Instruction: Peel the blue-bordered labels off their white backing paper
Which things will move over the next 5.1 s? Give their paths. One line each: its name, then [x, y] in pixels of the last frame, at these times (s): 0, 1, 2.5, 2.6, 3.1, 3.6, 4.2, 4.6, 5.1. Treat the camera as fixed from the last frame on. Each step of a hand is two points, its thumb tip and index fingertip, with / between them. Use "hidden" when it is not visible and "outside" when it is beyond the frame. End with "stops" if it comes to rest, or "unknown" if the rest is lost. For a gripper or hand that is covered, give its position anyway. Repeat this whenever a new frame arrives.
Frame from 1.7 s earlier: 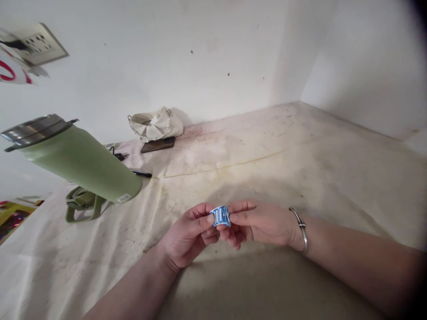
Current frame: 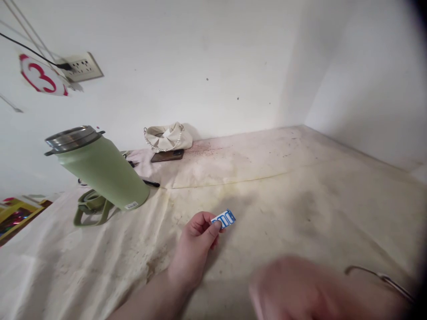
small stack of blue-bordered label strips: [223, 220] [226, 220] [216, 211] [216, 211] [220, 209] [228, 224] [214, 210] [231, 228] [228, 226]
bunch of blue-bordered label strips: hidden [238, 242] [245, 201] [247, 202] [239, 203] stops
left hand: [221, 222]/[218, 226] [226, 224]/[226, 243] [210, 212]/[216, 216] [209, 212]/[215, 216] [213, 214]/[218, 219] [228, 228]/[228, 232] [214, 216]/[221, 234] [232, 231]/[224, 243] [229, 225]/[224, 227]
right hand: [253, 288]/[264, 313] [229, 229]/[228, 230] [242, 204]/[243, 204] [243, 202]/[245, 207] [242, 202]/[246, 209] [236, 225]/[235, 226] [247, 199]/[244, 197] [243, 214]/[235, 209] [247, 201]/[245, 204]

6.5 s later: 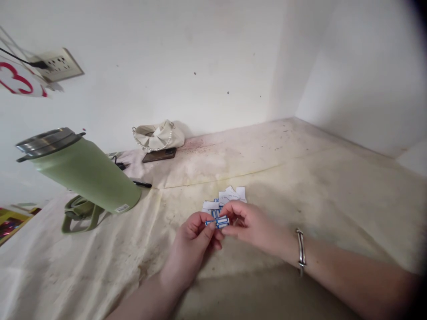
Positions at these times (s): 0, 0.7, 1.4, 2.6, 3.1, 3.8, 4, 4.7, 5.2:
blue-bordered label strip: [240, 193] [240, 193] [240, 193] [236, 195] [220, 219] [221, 223] [221, 225] [222, 220] [222, 219]
right hand: [223, 227]/[223, 224] [223, 223]/[229, 229] [226, 216]/[228, 223] [242, 189]/[240, 197] [227, 218]/[228, 221] [230, 219]/[233, 224] [230, 221]/[232, 225] [231, 220]/[235, 226] [223, 222]/[223, 224]

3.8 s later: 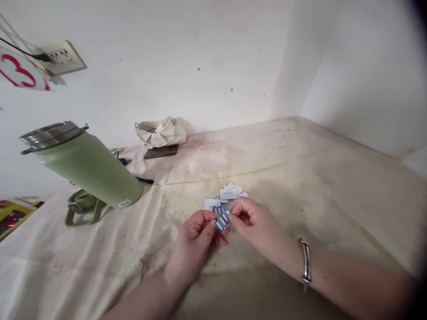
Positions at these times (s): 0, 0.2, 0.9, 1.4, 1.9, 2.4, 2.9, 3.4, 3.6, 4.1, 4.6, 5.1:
blue-bordered label strip: hidden hidden hidden hidden [235, 193] [232, 194] [220, 216] [223, 221] [223, 221] [224, 221] stops
right hand: [232, 217]/[235, 222] [231, 219]/[234, 223] [233, 218]/[236, 224] [225, 220]/[224, 222] [239, 198]/[233, 185] [240, 192]/[239, 195] [232, 221]/[231, 226] [233, 222]/[234, 226] [233, 222]/[233, 225] [233, 219]/[235, 226] [232, 219]/[236, 226] [228, 224]/[221, 219]

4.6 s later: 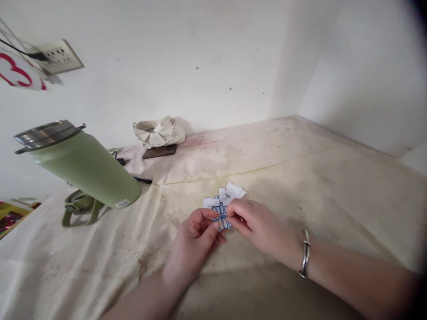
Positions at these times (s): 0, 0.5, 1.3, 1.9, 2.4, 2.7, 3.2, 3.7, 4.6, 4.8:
blue-bordered label strip: hidden [226, 200] [230, 202] [226, 207] [223, 222] [223, 222] [225, 219] [224, 217] hidden hidden
right hand: [231, 218]/[235, 225] [227, 223]/[220, 218] [233, 208]/[228, 199] [233, 204]/[235, 210] [229, 223]/[231, 226] [230, 222]/[233, 226] [225, 229]/[222, 212] [226, 221]/[222, 220] [238, 202]/[232, 199] [238, 196]/[237, 200]

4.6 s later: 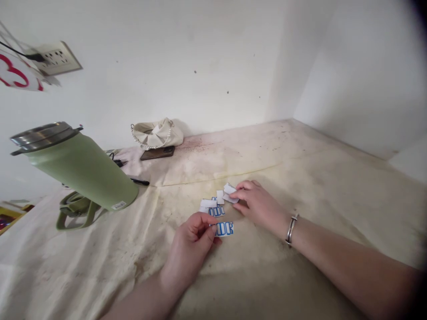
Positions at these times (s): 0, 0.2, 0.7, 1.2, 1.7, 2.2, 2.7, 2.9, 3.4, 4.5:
small stack of blue-bordered label strips: [223, 229] [224, 229] [215, 221] [217, 226] [220, 220] [218, 221] [219, 222] [219, 222] [217, 221] [224, 230]
blue-bordered label strip: [231, 198] [230, 196] [214, 227] [218, 226] [221, 219] hidden hidden hidden hidden hidden
left hand: [217, 226]/[218, 225] [217, 226]/[218, 225] [214, 223]/[214, 221] [214, 222]/[216, 222] [216, 222]/[213, 220] [213, 219]/[213, 220] [215, 220]/[213, 219] [214, 221]/[212, 218] [216, 230]/[214, 216] [213, 229]/[216, 234]
right hand: [235, 203]/[229, 200] [235, 198]/[233, 201] [223, 221]/[226, 224] [225, 221]/[230, 224] [221, 229]/[218, 213] [222, 221]/[222, 226] [222, 228]/[211, 218] [220, 232]/[214, 211] [221, 218]/[223, 224] [220, 216]/[222, 229]

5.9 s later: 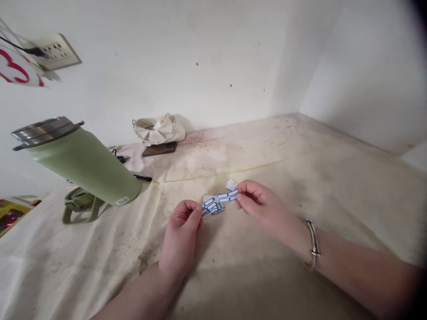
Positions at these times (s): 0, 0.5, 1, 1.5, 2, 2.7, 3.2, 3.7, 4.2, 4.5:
small stack of blue-bordered label strips: [211, 208] [216, 215] [220, 216] [220, 215] [221, 217] [217, 212] stops
blue-bordered label strip: [228, 196] [219, 216] [222, 214] [222, 211] [222, 214] hidden hidden hidden hidden hidden
blue-bordered label strip: [235, 187] [235, 187] [235, 187] [235, 187] [235, 187] [235, 187] [237, 189] [232, 207] [232, 216] [233, 217]
left hand: [202, 207]/[201, 213] [214, 215]/[213, 218] [217, 215]/[216, 218] [219, 216]/[217, 218] [218, 216]/[215, 220] [212, 212]/[208, 215] stops
right hand: [236, 197]/[238, 205] [227, 213]/[230, 216] [228, 210]/[232, 216] [229, 210]/[233, 216] [226, 207]/[226, 212] [238, 193]/[236, 182] [241, 186]/[242, 193] [238, 206]/[234, 211] [236, 221]/[234, 214] [238, 218]/[239, 216]

